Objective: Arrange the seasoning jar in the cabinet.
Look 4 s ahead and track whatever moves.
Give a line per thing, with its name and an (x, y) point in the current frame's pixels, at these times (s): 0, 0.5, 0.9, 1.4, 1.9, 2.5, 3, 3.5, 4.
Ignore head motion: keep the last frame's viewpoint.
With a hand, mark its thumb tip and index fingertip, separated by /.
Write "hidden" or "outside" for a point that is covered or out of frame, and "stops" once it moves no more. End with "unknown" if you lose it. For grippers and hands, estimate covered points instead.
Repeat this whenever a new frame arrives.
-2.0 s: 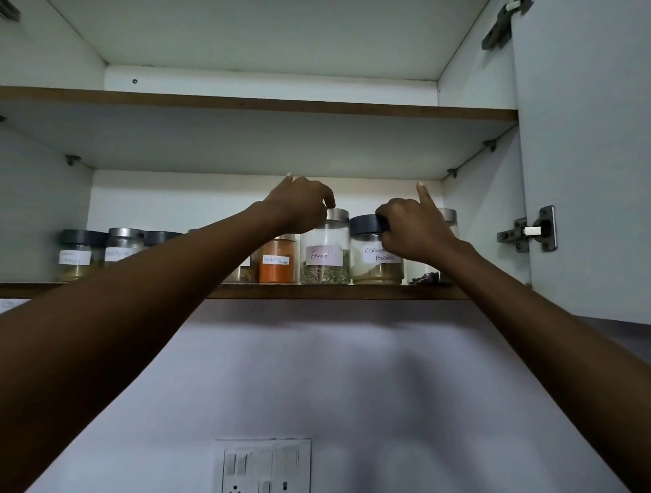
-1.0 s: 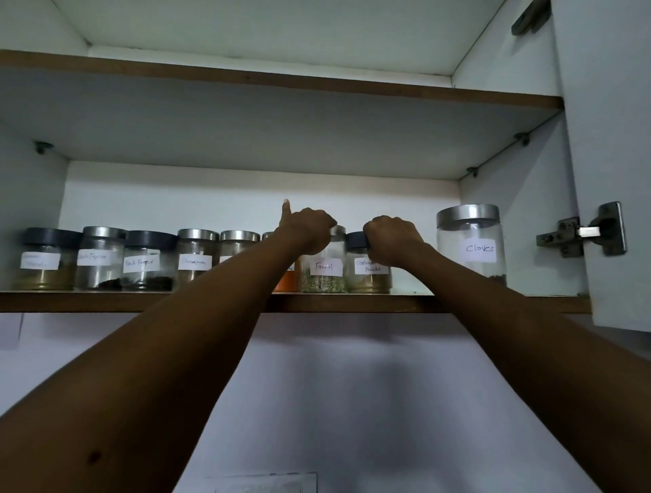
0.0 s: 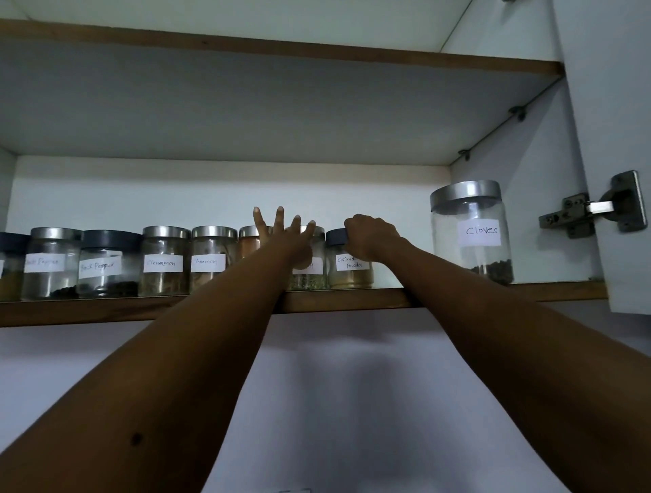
fennel jar with silver lid: (308, 262) (305, 249) stops
cloves jar with silver lid: (471, 235) (471, 235) (471, 235) (474, 233) (456, 238) (410, 251) (394, 256) (393, 257) (399, 255)
left hand: (298, 245)/(310, 214) (326, 224)/(331, 197) (344, 248)/(329, 250) (340, 259)/(321, 279) (342, 260)/(321, 278) (344, 254)/(325, 271) (341, 252)/(323, 269) (340, 251)/(323, 268) (354, 247)/(342, 269)
right hand: (346, 240)/(353, 233) (353, 254)/(354, 230) (358, 233)/(358, 227) (447, 174)/(452, 164) (475, 221)/(463, 205) (415, 235)/(415, 219) (400, 239)/(399, 231) (398, 245)/(400, 238) (421, 204)/(412, 190)

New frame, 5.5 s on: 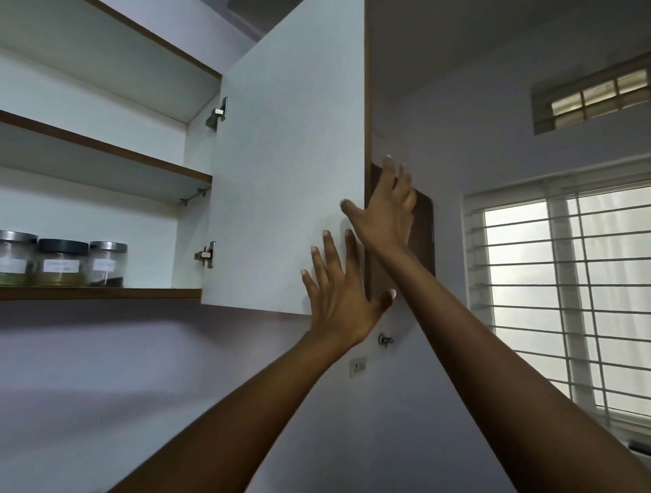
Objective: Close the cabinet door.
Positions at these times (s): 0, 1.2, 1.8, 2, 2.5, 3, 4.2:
wooden cabinet door with white scuff: (290, 163) (267, 154) (193, 129) (161, 120) (70, 123) (36, 155) (70, 173)
left hand: (400, 285)/(348, 230) (330, 277)/(291, 229) (186, 263)/(208, 240) (132, 264)/(171, 250) outside/(8, 229) outside outside
right hand: (343, 200)/(387, 158) (294, 188)/(298, 195) (173, 168)/(195, 167) (126, 168)/(151, 165) outside/(44, 150) outside outside

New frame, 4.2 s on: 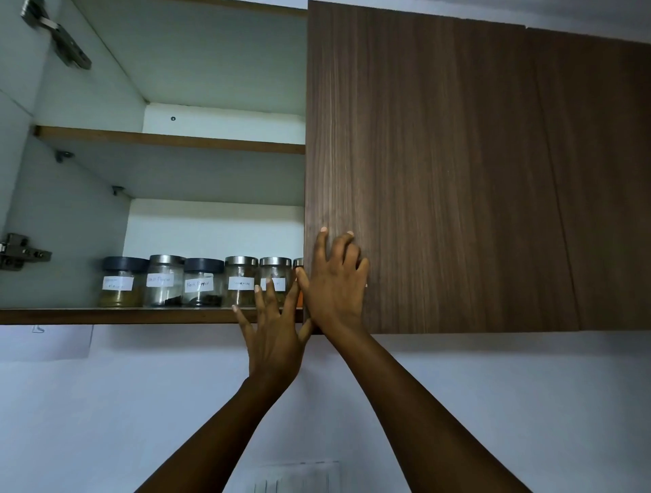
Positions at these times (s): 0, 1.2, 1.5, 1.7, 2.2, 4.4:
wooden cabinet door with white scuff: (432, 178) (434, 164) stops
plain wooden cabinet door: (18, 107) (18, 107) (18, 107) (18, 107) (18, 107) outside
left hand: (316, 309)/(291, 271) (265, 336)/(261, 272) (93, 304)/(103, 216) outside unknown
right hand: (298, 271)/(331, 236) (287, 345)/(301, 314) (122, 329)/(170, 285) outside/(7, 288) unknown

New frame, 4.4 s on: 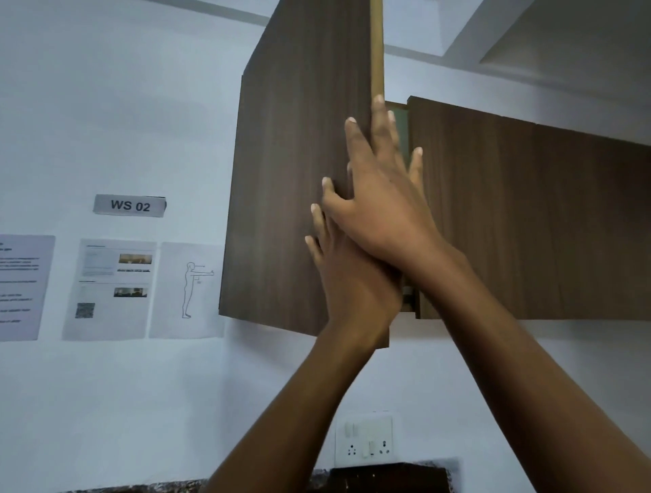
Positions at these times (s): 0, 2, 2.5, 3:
plain wooden cabinet door: (307, 173) (325, 209) (324, 211) (337, 212)
right hand: (331, 180)/(351, 111) (392, 292)/(406, 267) (381, 298)/(397, 274) (407, 322)/(421, 293)

